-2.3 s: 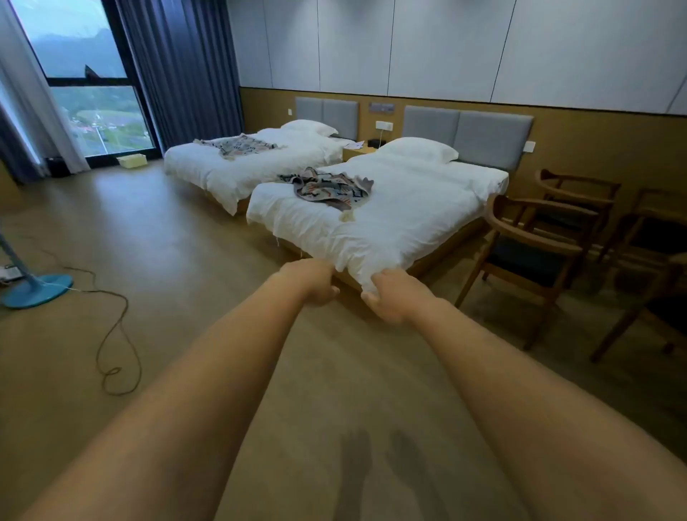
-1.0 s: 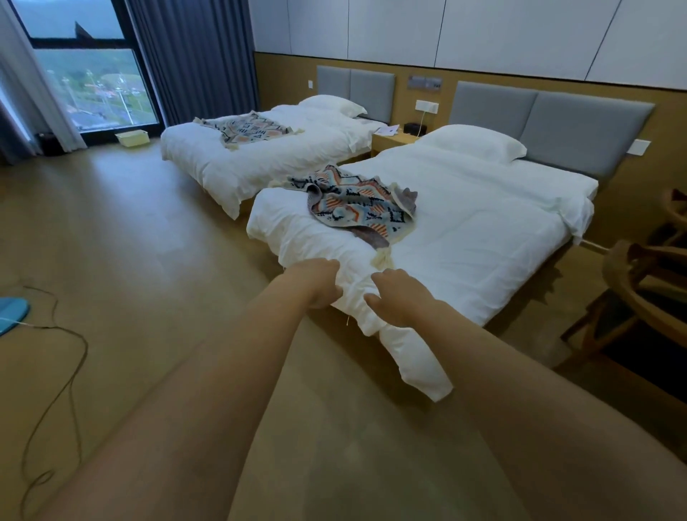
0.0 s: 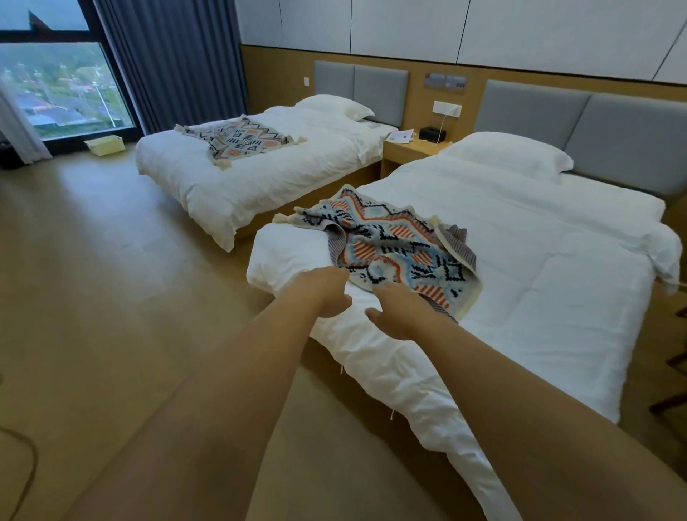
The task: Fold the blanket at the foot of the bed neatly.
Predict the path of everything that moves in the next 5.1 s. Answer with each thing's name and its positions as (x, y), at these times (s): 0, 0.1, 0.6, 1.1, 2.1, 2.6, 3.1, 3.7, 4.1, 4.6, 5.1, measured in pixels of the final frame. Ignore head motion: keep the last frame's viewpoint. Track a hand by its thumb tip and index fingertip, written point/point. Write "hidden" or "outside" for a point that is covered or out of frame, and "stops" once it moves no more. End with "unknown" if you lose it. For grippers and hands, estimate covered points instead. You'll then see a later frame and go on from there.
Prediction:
patterned knit blanket with tassels: (392, 247) (392, 247) (392, 247) (392, 247) (377, 236) (353, 227) (361, 224) (379, 230) (379, 254) (400, 272) (376, 288)
left hand: (349, 293)/(345, 269) (341, 278)/(337, 258) (333, 209)/(330, 202) (316, 206)/(316, 203) (296, 230)/(303, 227) (255, 231)/(260, 229) (295, 223)/(301, 221) (405, 219)/(407, 221) (446, 238)/(439, 242) (492, 242)/(493, 241) (466, 237)/(467, 235)
right hand: (366, 305)/(376, 291) (357, 287)/(367, 276) (345, 218)/(350, 220) (327, 209)/(333, 211) (330, 231)/(330, 230) (286, 238)/(283, 240) (304, 221)/(304, 226) (421, 228)/(419, 230) (449, 248)/(461, 241) (526, 253)/(529, 255) (483, 240)/(488, 240)

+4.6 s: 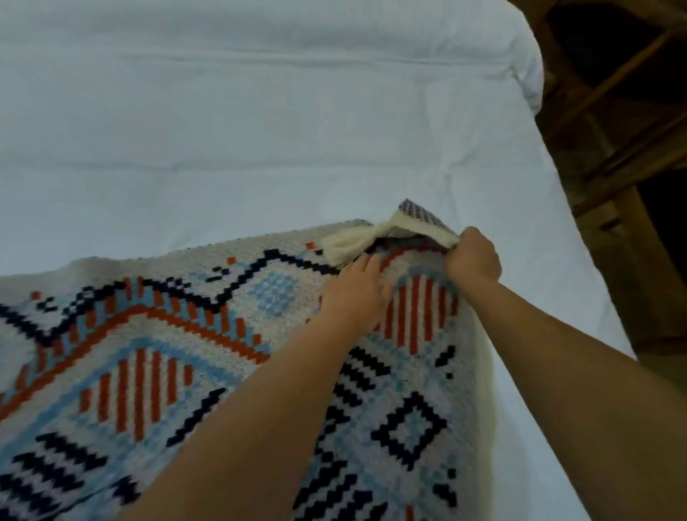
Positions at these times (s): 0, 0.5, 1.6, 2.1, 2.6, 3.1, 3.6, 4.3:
patterned knit blanket with tassels: (225, 430) (197, 444) (197, 444) (113, 403) (158, 416) (158, 416) (158, 416) (140, 479)
left hand: (390, 276)/(375, 247) (323, 299)/(312, 269) outside outside outside outside outside/(149, 502) outside
right hand: (458, 247)/(462, 243) (355, 263)/(360, 250) outside outside outside outside/(12, 335) outside/(222, 505) outside

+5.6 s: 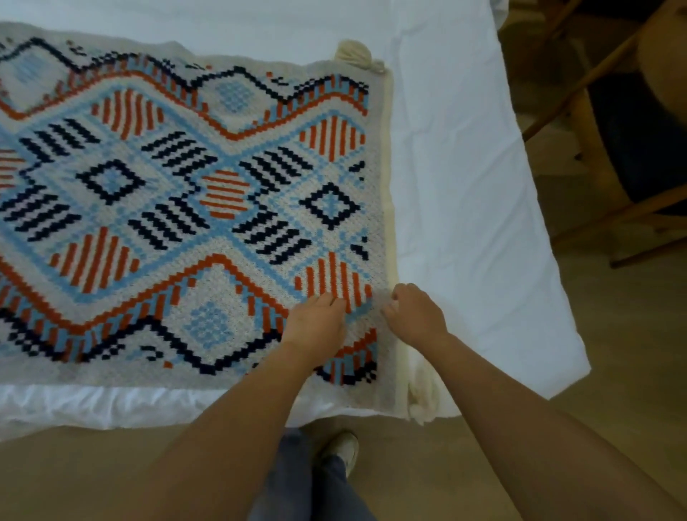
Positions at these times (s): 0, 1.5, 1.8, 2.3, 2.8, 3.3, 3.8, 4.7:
patterned knit blanket with tassels: (150, 199) (131, 173) (70, 177) (20, 187) outside outside outside outside
left hand: (341, 311)/(343, 299) (302, 159)/(309, 148) (223, 142)/(223, 134) (100, 119)/(111, 102) outside outside outside outside
right hand: (386, 299)/(394, 304) (318, 253)/(319, 268) (221, 246)/(223, 259) (62, 229)/(59, 242) outside outside outside outside

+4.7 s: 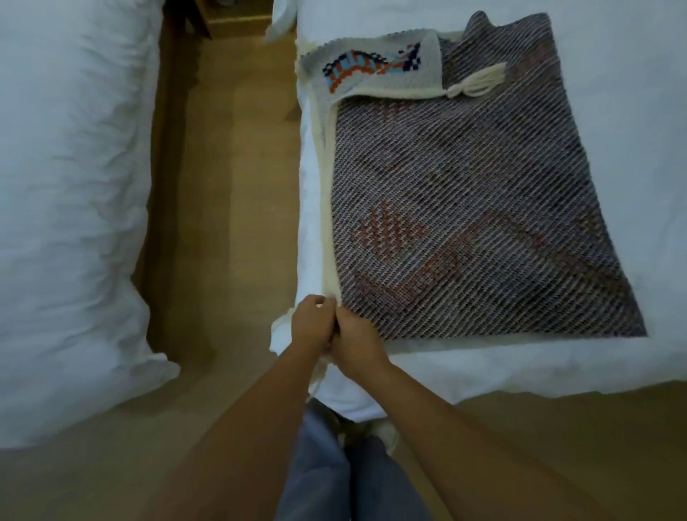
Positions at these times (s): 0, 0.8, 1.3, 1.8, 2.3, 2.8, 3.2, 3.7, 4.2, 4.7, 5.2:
patterned knit blanket with tassels: (467, 193) (464, 189) (464, 187) (465, 189) (467, 199) (467, 199) (440, 156) (403, 104) (435, 78) (454, 105) (422, 46)
left hand: (329, 297)/(334, 309) (311, 362)/(302, 347) (320, 347)/(319, 348) (322, 343)/(317, 342) (292, 226)/(291, 230) (293, 105)/(281, 107) (300, 62)/(309, 49) (291, 57)/(283, 62) (359, 61)/(366, 58) (395, 94)/(405, 85) (316, 69)/(313, 73)
right hand: (333, 326)/(329, 320) (339, 354)/(338, 344) (351, 335)/(343, 325) (345, 346)/(343, 337) (310, 240)/(315, 244) (304, 131)/(310, 136) (316, 74)/(322, 73) (295, 74)/(314, 53) (360, 65)/(366, 69) (421, 84)/(429, 96) (339, 45)/(338, 38)

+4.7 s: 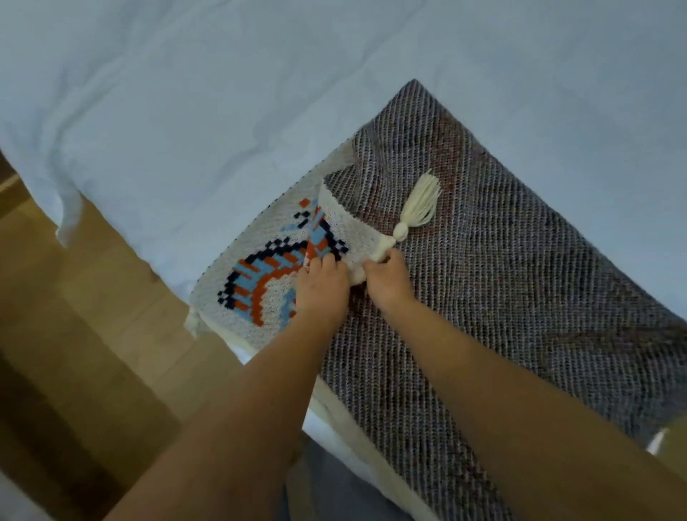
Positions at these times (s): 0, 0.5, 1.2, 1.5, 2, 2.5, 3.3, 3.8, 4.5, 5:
patterned knit blanket with tassels: (462, 301) (396, 284) (378, 299) (380, 311) (415, 322) (440, 332) (499, 348) (538, 363) (519, 338) (442, 276)
left hand: (341, 281)/(338, 257) (224, 323)/(233, 344) (229, 314)/(211, 274) (194, 332)/(203, 320) (310, 359)/(300, 358) (302, 398)/(315, 379) (620, 466)/(594, 458) (648, 450)/(643, 442) (660, 408)/(639, 394) (577, 279)/(571, 286)
right hand: (365, 254)/(374, 252) (231, 278)/(235, 288) (260, 322)/(263, 330) (253, 326)/(250, 295) (344, 437)/(356, 420) (340, 455)/(345, 421) (594, 514)/(612, 520) outside (593, 498)/(595, 502) (485, 365)/(486, 363)

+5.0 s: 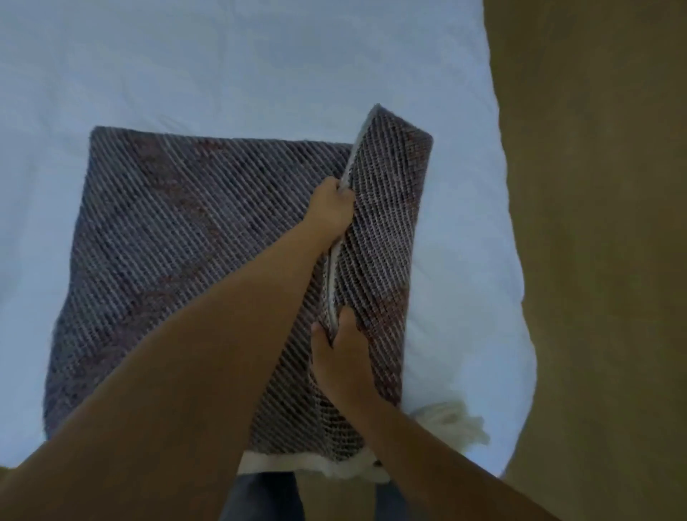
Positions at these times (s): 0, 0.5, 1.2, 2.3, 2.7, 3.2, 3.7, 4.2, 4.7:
patterned knit blanket with tassels: (247, 269) (208, 286) (201, 283) (153, 304) (195, 293) (202, 273) (202, 260) (205, 264) (150, 305)
left hand: (347, 186)/(348, 193) (92, 205)/(111, 204) (103, 259)/(97, 258) (67, 405)/(54, 403) (104, 290)/(94, 277) (150, 176)/(119, 108) (154, 144)/(142, 147) (150, 161)/(143, 145) (68, 170)/(44, 154)
right hand: (316, 319)/(323, 312) (58, 338)/(82, 329) (37, 403)/(84, 369) (33, 455)/(51, 451) (109, 303)/(106, 312) (241, 152)/(246, 140) (241, 150)/(282, 149) (251, 158)/(286, 153) (233, 169)/(259, 175)

